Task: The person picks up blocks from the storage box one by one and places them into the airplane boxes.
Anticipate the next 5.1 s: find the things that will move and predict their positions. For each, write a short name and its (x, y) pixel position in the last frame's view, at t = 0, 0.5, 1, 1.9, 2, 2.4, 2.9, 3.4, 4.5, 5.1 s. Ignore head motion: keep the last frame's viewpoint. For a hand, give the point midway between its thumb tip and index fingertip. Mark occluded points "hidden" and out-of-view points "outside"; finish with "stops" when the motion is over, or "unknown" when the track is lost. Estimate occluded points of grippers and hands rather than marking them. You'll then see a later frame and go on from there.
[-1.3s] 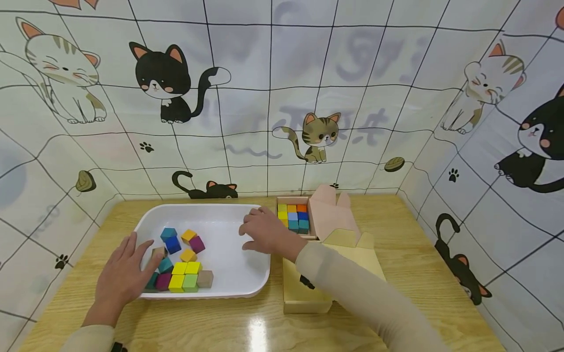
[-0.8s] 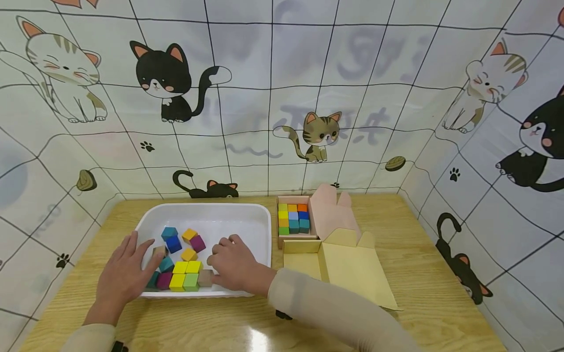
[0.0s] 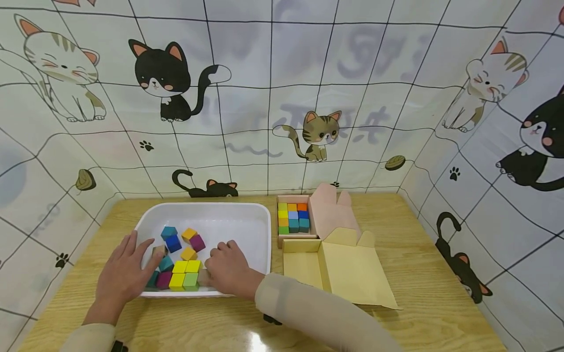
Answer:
light brown wooden block: (204, 278) (205, 271) (227, 234) (292, 215) (293, 217) (298, 226) (294, 229) stops
right hand: (214, 279) (217, 268) (239, 234) (298, 217) (300, 219) (302, 224) (300, 230) (300, 231) (286, 222) (236, 244)

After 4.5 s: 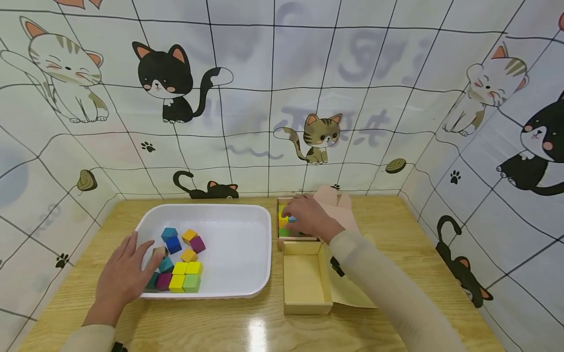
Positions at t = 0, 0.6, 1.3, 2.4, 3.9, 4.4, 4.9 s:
purple block: (197, 244) (197, 244) (197, 244) (202, 243) (218, 231) (268, 207) (304, 219)
right hand: (287, 224) (237, 245) (214, 260) (207, 247) (225, 232) (274, 209) (310, 219)

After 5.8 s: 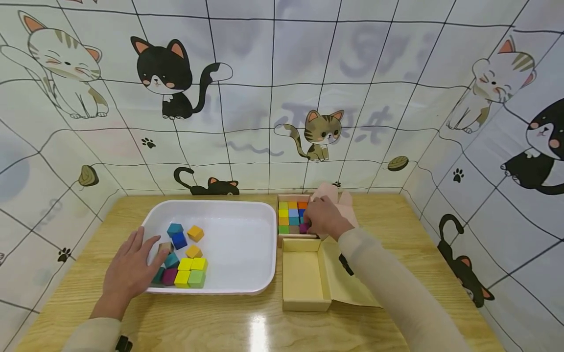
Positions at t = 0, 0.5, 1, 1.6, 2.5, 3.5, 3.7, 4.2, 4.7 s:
purple block: (304, 229) (303, 230) hidden hidden (372, 219) stops
pink cardboard box: (311, 217) (311, 217) (312, 215) (316, 213) (321, 213) (344, 210) (353, 210) (369, 210) (375, 209)
yellow cardboard box: (323, 274) (323, 274) (323, 274) (331, 270) (342, 277) stops
right hand: (311, 230) (310, 229) (302, 224) (307, 225) (319, 228) (332, 218) (342, 216) (357, 218) (363, 215)

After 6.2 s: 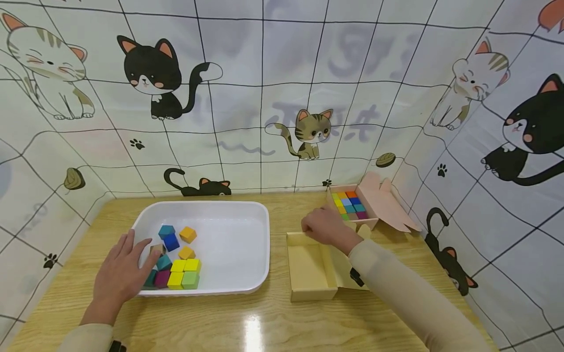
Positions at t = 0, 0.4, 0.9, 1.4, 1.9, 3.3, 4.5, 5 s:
yellow cardboard box: (327, 264) (326, 263) (327, 262) (316, 265) (298, 261) (289, 242) (289, 241) hidden
white plastic tray: (200, 247) (200, 247) (200, 247) (198, 246) (174, 248) (166, 248) stops
orange block: (188, 234) (188, 234) (188, 234) (188, 234) (188, 234) (188, 234) hidden (177, 230)
left hand: (156, 246) (156, 247) (156, 247) (154, 247) (128, 252) (133, 242) unknown
right hand: (314, 232) (315, 238) (324, 260) (313, 264) (295, 261) (286, 240) (281, 237) unknown

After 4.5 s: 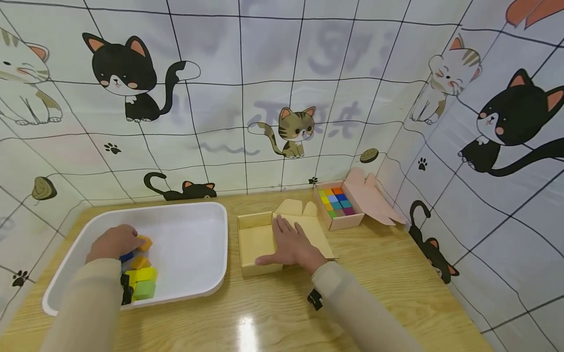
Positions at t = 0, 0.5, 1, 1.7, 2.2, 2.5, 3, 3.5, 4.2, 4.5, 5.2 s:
orange block: hidden (147, 241) (156, 233) (229, 217) (251, 224) (253, 226) (256, 227) hidden hidden hidden (252, 238)

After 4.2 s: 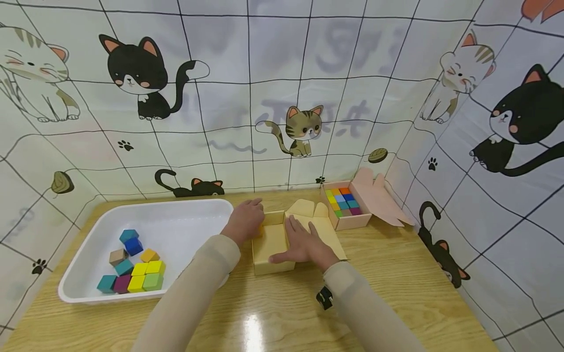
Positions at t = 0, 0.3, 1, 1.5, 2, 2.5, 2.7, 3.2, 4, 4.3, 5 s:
yellow-orange block: (150, 256) (150, 256) (150, 256) (150, 256) (150, 257) (151, 257) (155, 254) (182, 224) (246, 218) (251, 221) (257, 229)
left hand: (261, 227) (260, 226) (190, 214) (153, 246) (153, 256) (152, 257) (153, 252) (183, 225) (247, 218) (254, 221) (256, 227)

